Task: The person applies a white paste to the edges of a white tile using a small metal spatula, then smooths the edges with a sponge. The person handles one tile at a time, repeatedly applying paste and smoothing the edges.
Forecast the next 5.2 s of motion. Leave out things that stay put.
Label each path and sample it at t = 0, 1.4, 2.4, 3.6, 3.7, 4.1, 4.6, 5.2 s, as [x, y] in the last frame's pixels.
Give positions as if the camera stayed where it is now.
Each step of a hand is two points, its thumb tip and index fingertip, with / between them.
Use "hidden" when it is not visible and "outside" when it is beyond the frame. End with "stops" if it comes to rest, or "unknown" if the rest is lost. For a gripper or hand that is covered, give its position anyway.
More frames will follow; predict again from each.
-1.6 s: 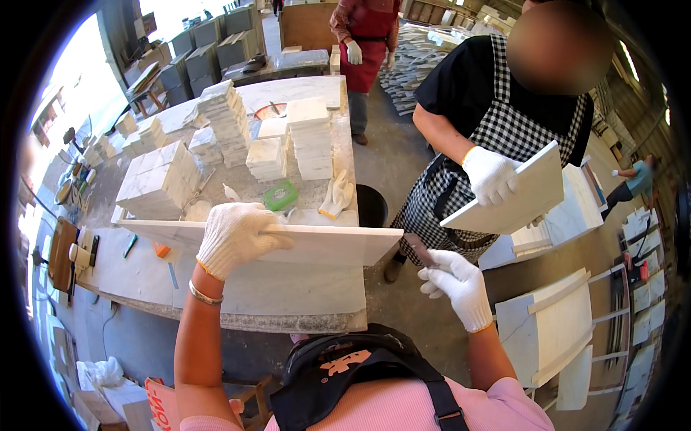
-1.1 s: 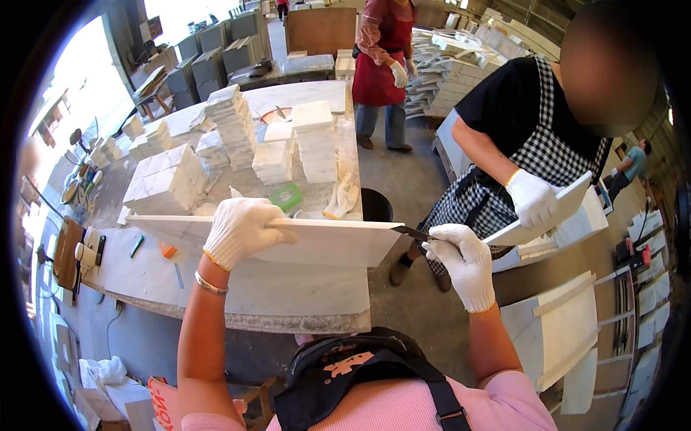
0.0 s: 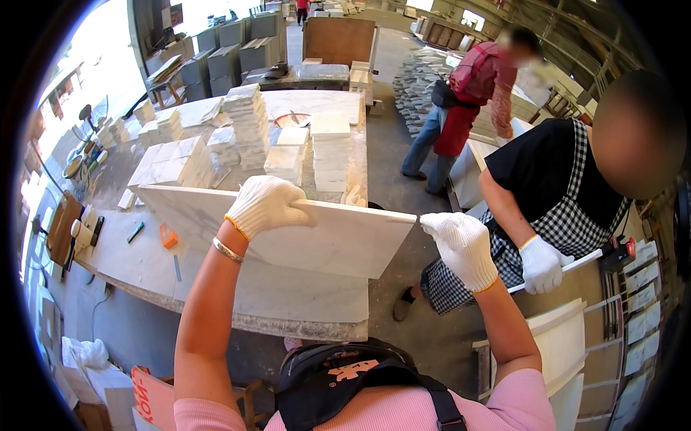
large white marble tile: [283, 235] [285, 223] [286, 214] [298, 218] [305, 222] [284, 231] [277, 275] [296, 311]
thin metal scraper blade: [421, 220] hidden hidden hidden hidden hidden [390, 259] [390, 268]
left hand: [310, 220]/[292, 212] [314, 193]/[295, 189] [315, 183]/[299, 178] [252, 171]/[237, 157] [194, 168]/[178, 154] [166, 211]/[178, 209] [172, 216]/[181, 220] [197, 248]/[199, 268]
right hand: [434, 230]/[426, 219] [415, 208]/[412, 200] [412, 206]/[412, 202] [388, 233]/[389, 227] [386, 234]/[389, 227] [372, 229]/[376, 213] [388, 264]/[391, 262] [391, 274]/[392, 275]

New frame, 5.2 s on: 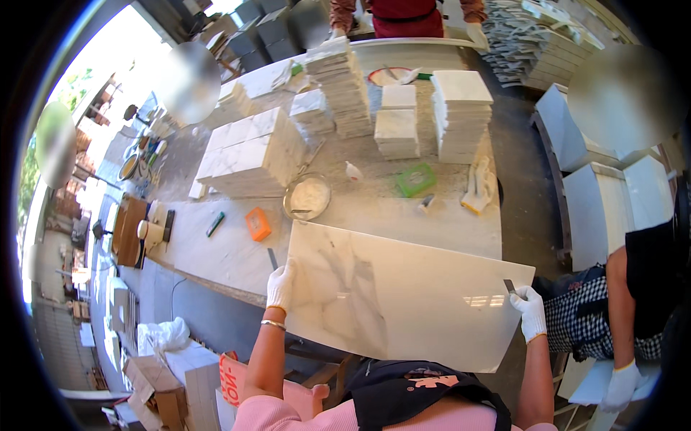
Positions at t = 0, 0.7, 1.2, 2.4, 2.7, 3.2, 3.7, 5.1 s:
large white marble tile: [397, 302] [407, 284] [414, 275] [409, 281] stops
thin metal scraper blade: [511, 289] [484, 264] [480, 256] [475, 268] [463, 277] [477, 303] [482, 305] [426, 272]
left hand: [290, 259]/[294, 279] [278, 257]/[277, 266] [284, 252]/[277, 250] [465, 268]/[473, 275] [474, 278]/[479, 288] [450, 248]/[469, 262] [442, 269]/[445, 242] [411, 243]/[410, 214]
right hand: [511, 297]/[512, 297] [489, 275]/[490, 274] [483, 266]/[485, 266] [476, 290]/[477, 274] [465, 297]/[474, 275] [476, 323]/[488, 299] [481, 320]/[482, 311] [429, 281]/[425, 282]

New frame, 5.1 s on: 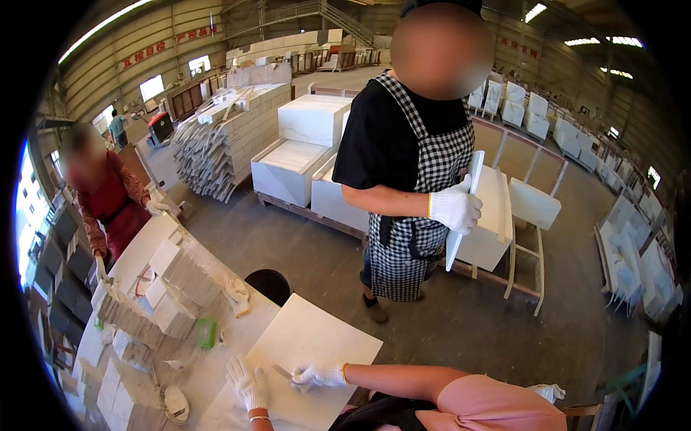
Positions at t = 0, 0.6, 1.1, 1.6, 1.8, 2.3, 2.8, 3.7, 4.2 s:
thin metal scraper blade: [283, 373] [312, 311] [303, 314] [290, 295] [289, 293] [288, 292] [288, 293] [285, 287] [282, 295]
left hand: [260, 371]/[237, 357] [247, 364]/[227, 349] stops
right hand: [292, 375]/[292, 378] [316, 321]/[319, 323] [306, 320]/[303, 309] [293, 302]/[291, 288] [290, 298]/[289, 286] [288, 296]/[289, 289] [288, 297]/[288, 294] [287, 293]/[285, 281] [285, 300]/[282, 292]

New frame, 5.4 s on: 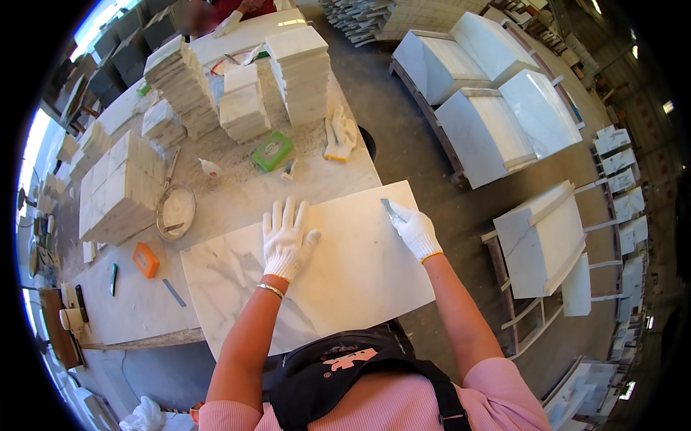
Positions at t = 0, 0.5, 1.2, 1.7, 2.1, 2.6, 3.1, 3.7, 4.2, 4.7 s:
thin metal scraper blade: [389, 209] [365, 225] [301, 251] [219, 208] [207, 202] hidden hidden hidden hidden hidden
thin metal scraper blade: [174, 292] [174, 292] [174, 292] [174, 292] [174, 292] [176, 304] [178, 299] [175, 301] [255, 278] [396, 249]
left hand: [316, 233]/[301, 203] [311, 230]/[294, 203] [220, 246]/[236, 251] [199, 307]/[181, 299] [202, 314]/[184, 298] [202, 325]/[190, 315] [198, 318]/[188, 305] [182, 315]/[164, 300] [258, 299]/[247, 261] [316, 254]/[310, 219]
right hand: [394, 219]/[387, 204] [367, 242]/[367, 217] [309, 272]/[301, 233] [224, 208]/[220, 200] [202, 201]/[204, 198] [277, 231]/[271, 210] [299, 245]/[293, 224] [297, 249]/[292, 228] [265, 287]/[251, 273] [390, 251]/[387, 253]

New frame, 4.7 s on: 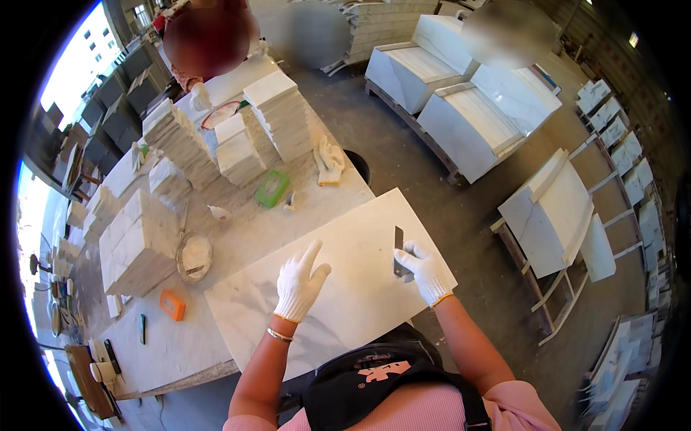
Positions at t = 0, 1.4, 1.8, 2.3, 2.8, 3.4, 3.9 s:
thin metal scraper blade: [398, 250] [384, 267] [410, 221] [407, 206] [401, 198] [403, 197] [396, 201]
left hand: [328, 271]/[316, 242] [329, 242]/[315, 216] [326, 243]/[313, 217] [326, 246]/[315, 219] stops
right hand: [395, 254]/[393, 257] [389, 253]/[388, 256] [411, 215]/[413, 216] [404, 206]/[413, 196] [400, 200]/[404, 190] [402, 200]/[407, 191] [397, 204]/[401, 195]

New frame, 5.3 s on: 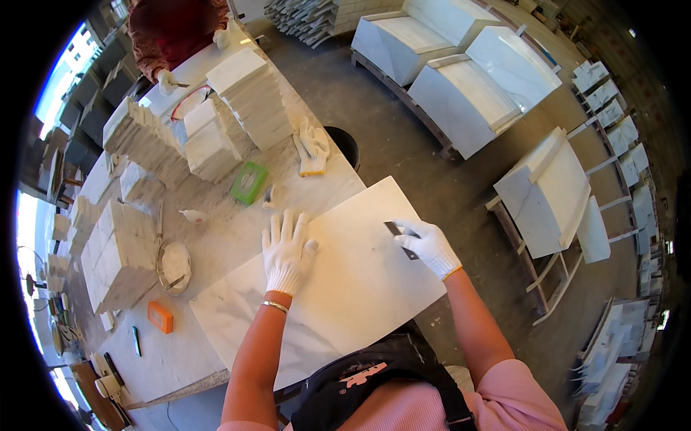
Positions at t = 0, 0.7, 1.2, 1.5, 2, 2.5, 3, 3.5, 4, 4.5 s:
thin metal scraper blade: [401, 239] [453, 200] [405, 178] [393, 182] [418, 189] [432, 182] [325, 314] [216, 340] [203, 344] [190, 346]
left hand: [310, 244]/[302, 215] [405, 226]/[392, 193] [351, 258]/[327, 234] [329, 257]/[301, 238] [333, 253]/[304, 236] [398, 236]/[381, 218] [329, 281]/[354, 263] [229, 403]/[230, 368] [244, 422]/[242, 400] [231, 400]/[225, 384]
right hand: [399, 239]/[395, 226] [451, 201]/[445, 202] [403, 187]/[393, 177] [395, 192]/[383, 186] [421, 196]/[409, 181] [435, 182]/[421, 162] [355, 297]/[328, 269] [236, 325]/[236, 316] [203, 340]/[206, 333] [246, 250]/[239, 240]

